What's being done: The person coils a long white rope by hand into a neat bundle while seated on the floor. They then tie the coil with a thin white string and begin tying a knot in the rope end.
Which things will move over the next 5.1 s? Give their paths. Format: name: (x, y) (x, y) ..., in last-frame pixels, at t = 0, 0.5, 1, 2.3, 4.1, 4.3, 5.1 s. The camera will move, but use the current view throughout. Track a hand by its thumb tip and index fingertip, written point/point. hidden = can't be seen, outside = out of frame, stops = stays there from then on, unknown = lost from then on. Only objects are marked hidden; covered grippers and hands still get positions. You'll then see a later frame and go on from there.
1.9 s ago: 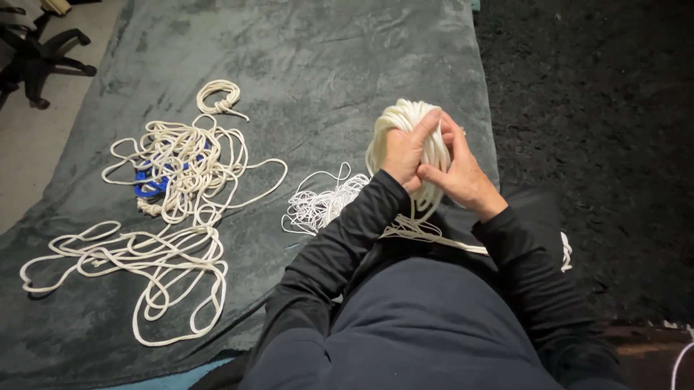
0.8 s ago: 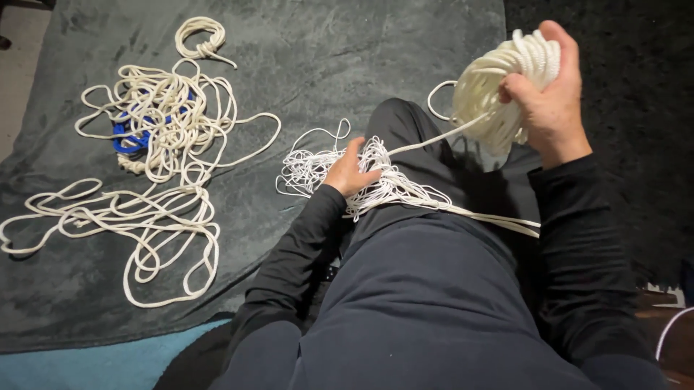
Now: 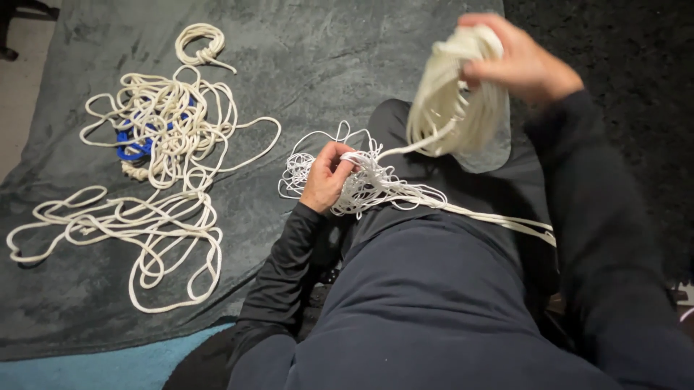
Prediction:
loose end of white rope: (488, 218) (488, 218) (488, 218) (455, 179) (625, 183) (606, 197) (488, 177)
left hand: (354, 157)/(353, 159) (356, 146)/(357, 141) (343, 130)/(343, 126) (399, 201)/(396, 190) (297, 148)/(303, 151) (305, 150)/(310, 154) (255, 136)/(257, 139)
right hand: (463, 70)/(460, 25) (452, 129)/(453, 110) (386, 197)/(384, 187) (470, 194)/(470, 179) outside outside (626, 191)/(619, 195)

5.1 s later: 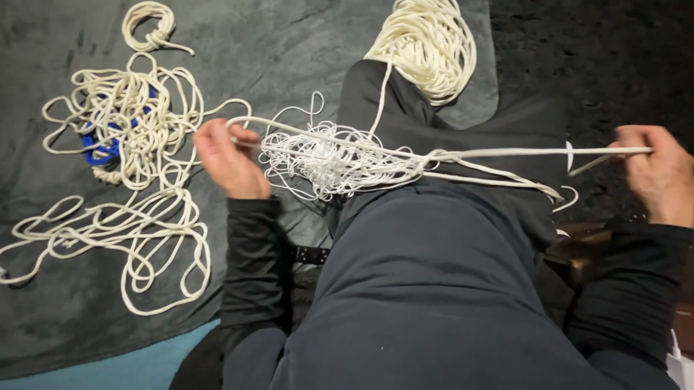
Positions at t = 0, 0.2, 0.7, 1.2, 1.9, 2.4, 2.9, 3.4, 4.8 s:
tangle of thin white string: (331, 160) (331, 160) (331, 160) (331, 160) (331, 160) (331, 160) (331, 160) (338, 149) (345, 138)
loose end of white rope: (445, 155) (485, 165) (502, 169) (480, 129) (558, 156) (538, 175) (467, 163) (494, 141) (529, 136)
left hand: (218, 124)/(220, 126) (256, 131)/(245, 118) (479, 184)/(505, 146) (400, 124)/(412, 119) (350, 141)/(358, 144) (390, 162)/(398, 156) (437, 165)/(444, 135) (359, 166)/(348, 143) (369, 121)/(367, 118)
right hand: (626, 131)/(618, 136) (577, 166)/(575, 152) (512, 189)/(520, 178) (549, 160)/(544, 138) outside outside (517, 166)/(491, 154) (611, 128)/(591, 111) (408, 118)/(394, 97)

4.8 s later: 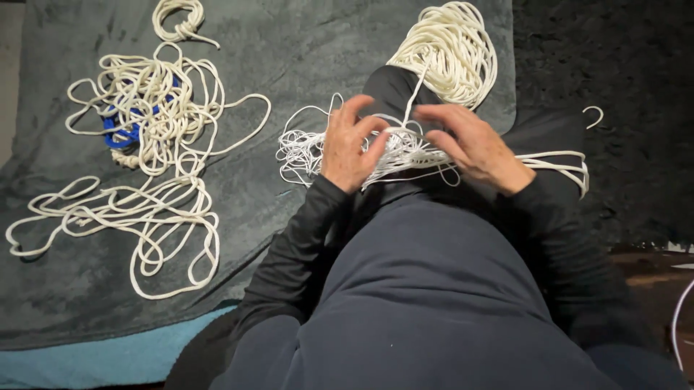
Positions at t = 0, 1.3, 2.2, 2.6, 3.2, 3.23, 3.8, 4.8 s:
loose end of white rope: (548, 160) (381, 125) (384, 128) (428, 145) (391, 118) (399, 118) (507, 148) (628, 88)
left hand: (387, 132)/(385, 128) (280, 124)/(290, 117) (175, 105)/(191, 113) (422, 158)/(427, 145) (300, 66)/(279, 37) (336, 81)/(323, 51) (455, 131)/(458, 140) (467, 128)/(473, 106)
right hand: (427, 133)/(415, 111) (478, 142)/(477, 144) (473, 150)/(473, 150) (428, 151)/(434, 152) (474, 144)/(476, 145) (472, 143)/(474, 144) (548, 143)/(541, 133) (692, 83)/(666, 99)

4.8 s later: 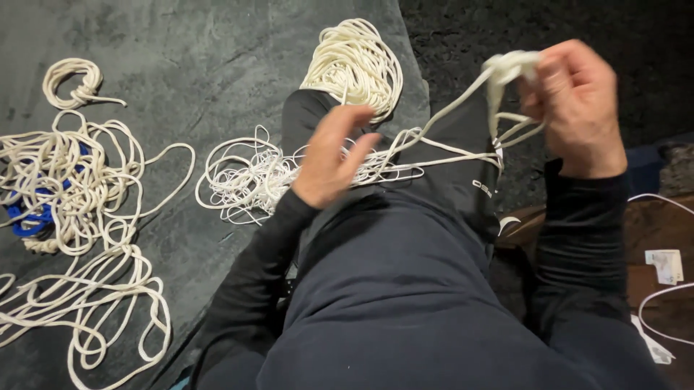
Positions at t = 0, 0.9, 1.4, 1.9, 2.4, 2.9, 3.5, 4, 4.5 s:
loose end of white rope: (504, 70) (415, 115) (412, 124) (412, 133) (409, 133) (422, 132) (413, 132) (428, 136) (400, 88)
left hand: (376, 136)/(375, 114) (380, 115)/(386, 109) (389, 122)/(392, 115) (385, 132)/(401, 116) (394, 126)/(397, 124) (367, 115)/(370, 123) (373, 119)/(376, 129) (378, 127)/(377, 138) (239, 72)/(251, 73)
right hand: (545, 59)/(533, 74) (530, 58)/(511, 61) (419, 138)/(426, 103) (428, 128)/(429, 100) (420, 136)/(422, 124) (630, 96)/(616, 102) (451, 120)/(443, 120) (605, 87)/(579, 94) (690, 125)/(678, 127)

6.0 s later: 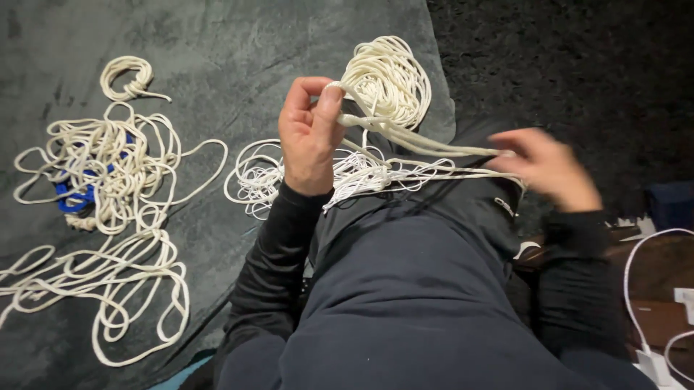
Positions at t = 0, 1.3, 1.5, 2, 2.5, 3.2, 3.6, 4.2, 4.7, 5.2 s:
loose end of white rope: (407, 136) (454, 131) (448, 145) (437, 152) (420, 153) (422, 157) (425, 155) (423, 163) (410, 152) (393, 153)
left hand: (333, 90)/(333, 96) (384, 133)/(380, 139) (393, 135)/(393, 140) (405, 137)/(410, 141) (386, 145)/(388, 129) (391, 131)/(399, 131) (387, 156)/(381, 154) (393, 155)/(395, 156) (367, 148)/(378, 140) (315, 124)/(327, 118)
right hand: (501, 160)/(500, 139) (667, 54)/(671, 41) (604, 137)/(611, 130) (471, 154)/(464, 136) (450, 157)/(444, 142) (442, 150)/(431, 138) (578, 111)/(572, 105) (510, 140)/(498, 123) (473, 139)/(465, 139) (604, 127)/(607, 115)

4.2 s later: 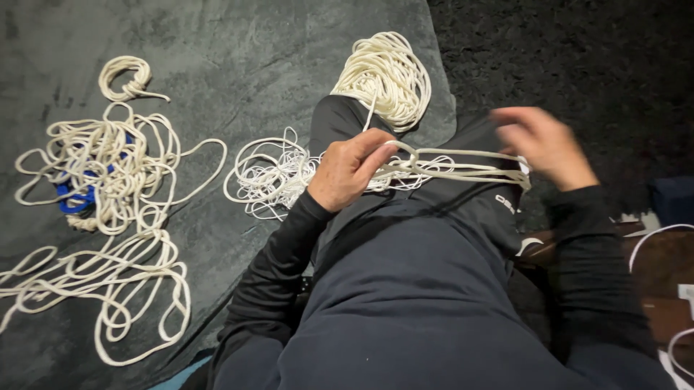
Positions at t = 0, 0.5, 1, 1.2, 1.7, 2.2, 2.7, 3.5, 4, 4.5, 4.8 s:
loose end of white rope: (423, 157) (410, 146) (394, 148) (374, 151) (395, 139) (400, 137) (458, 99) (429, 97) (410, 127) (409, 108) (416, 110)
left hand: (392, 149)/(394, 150) (366, 142)/(377, 134) (313, 118)/(325, 112) (335, 123)/(345, 117) (325, 127)/(339, 124) (360, 115)/(370, 111) (411, 80)/(424, 83) (330, 45)/(344, 50) (387, 80)/(401, 83) (337, 71)/(349, 77) (344, 67)/(356, 72)
right hand: (512, 133)/(500, 116) (474, 132)/(466, 133) (608, 119)/(611, 107) (455, 131)/(444, 110) (562, 103)/(557, 101) (493, 126)/(481, 111) (558, 70)/(545, 80) (655, 147)/(642, 148) (427, 137)/(418, 130) (665, 112)/(650, 109) (629, 148)/(623, 157)

